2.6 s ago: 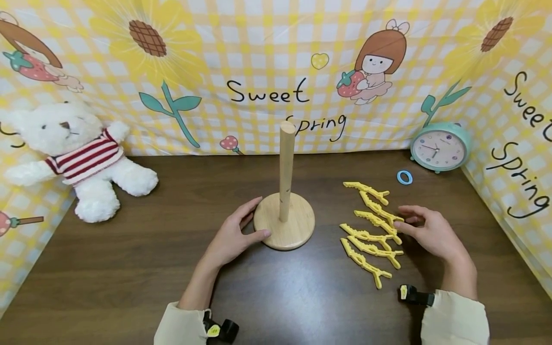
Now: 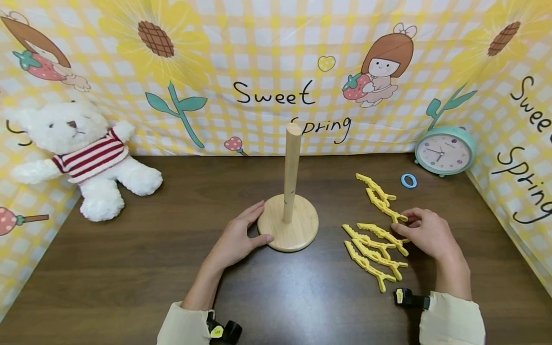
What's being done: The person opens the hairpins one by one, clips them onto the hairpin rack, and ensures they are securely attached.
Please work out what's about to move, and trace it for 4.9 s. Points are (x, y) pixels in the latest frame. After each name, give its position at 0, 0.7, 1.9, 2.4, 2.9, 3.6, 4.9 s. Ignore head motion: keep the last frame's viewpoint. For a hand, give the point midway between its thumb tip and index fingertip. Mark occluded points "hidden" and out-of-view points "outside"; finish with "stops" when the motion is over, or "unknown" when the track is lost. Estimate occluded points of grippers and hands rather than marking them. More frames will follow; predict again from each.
yellow hair clip: (385, 208) (374, 195) (322, 202) (304, 207) (294, 208) stops
right hand: (386, 221) (380, 202) (333, 201) (317, 204) (309, 205) (302, 206) (303, 205)

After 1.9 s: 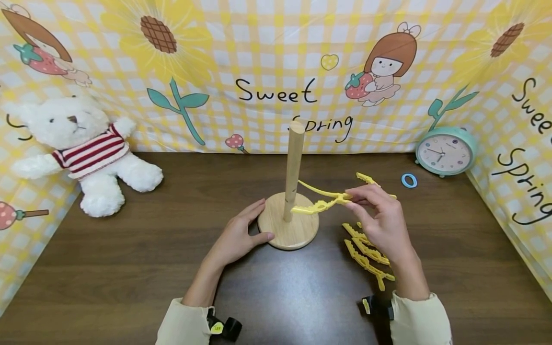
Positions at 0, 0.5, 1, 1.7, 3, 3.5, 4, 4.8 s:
yellow hair clip: (323, 201) (305, 206) (295, 207) stops
right hand: (334, 200) (318, 203) (310, 204) (303, 204) (304, 203) (307, 204) (352, 197) (389, 222)

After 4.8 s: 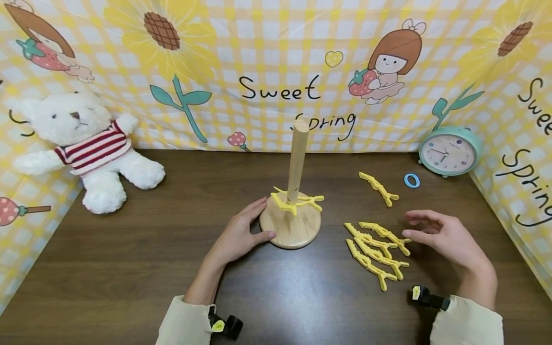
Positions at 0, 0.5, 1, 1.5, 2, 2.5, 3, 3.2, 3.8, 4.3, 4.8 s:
yellow hair clip: (385, 233) (383, 231) (380, 226) (379, 219) (374, 195) (362, 181) (358, 177) (352, 179) (332, 184) (320, 186) (298, 195)
right hand: (392, 222) (389, 235) (387, 231) (386, 222) (385, 196) (376, 185) (372, 186) (365, 189) (343, 195) (330, 199) (310, 204)

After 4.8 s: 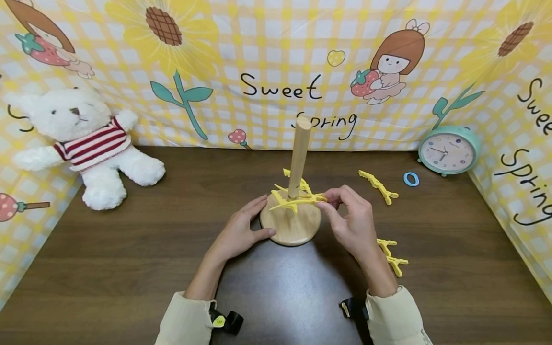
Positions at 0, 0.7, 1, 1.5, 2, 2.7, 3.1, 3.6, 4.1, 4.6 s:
yellow hair clip: (367, 236) (367, 236) (367, 236) (367, 236) (367, 236) (367, 236) (368, 238) (370, 227) (370, 222) (372, 220)
yellow hair clip: (392, 261) (392, 261) (392, 261) (392, 261) (392, 261) (392, 261) (392, 261) (387, 244) (388, 238) (388, 238)
right hand: (311, 202) (306, 204) (307, 202) (318, 209) (357, 213) (361, 235) (360, 240) (363, 233) (371, 225) (375, 225)

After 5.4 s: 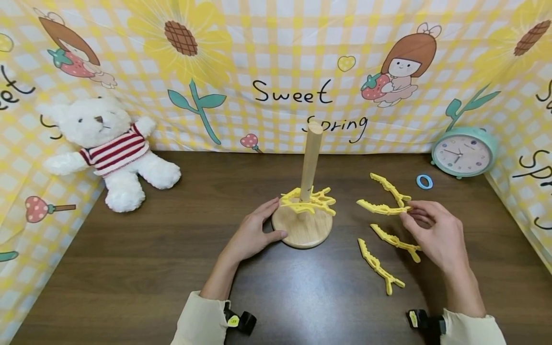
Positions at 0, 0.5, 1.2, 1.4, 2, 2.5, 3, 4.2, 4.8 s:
yellow hair clip: (381, 209) (367, 206) (346, 200) (335, 199) (310, 201) (302, 201) (306, 196) stops
right hand: (393, 209) (380, 202) (362, 200) (350, 202) (320, 200) (315, 200) (316, 196) (344, 203) (347, 232)

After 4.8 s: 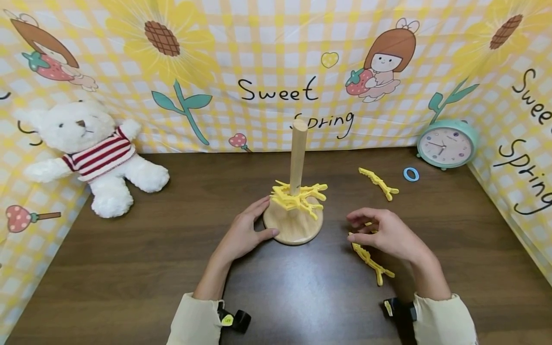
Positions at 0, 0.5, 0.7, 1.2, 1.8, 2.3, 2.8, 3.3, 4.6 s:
yellow hair clip: (382, 230) (382, 230) (382, 230) (382, 230) (382, 230) (384, 231) (375, 209) (372, 190) (305, 187)
yellow hair clip: (369, 260) (368, 259) (365, 252) stops
right hand: (337, 227) (337, 238) (336, 235) (342, 233) (377, 229) (387, 240) (386, 209) (390, 191) (326, 189)

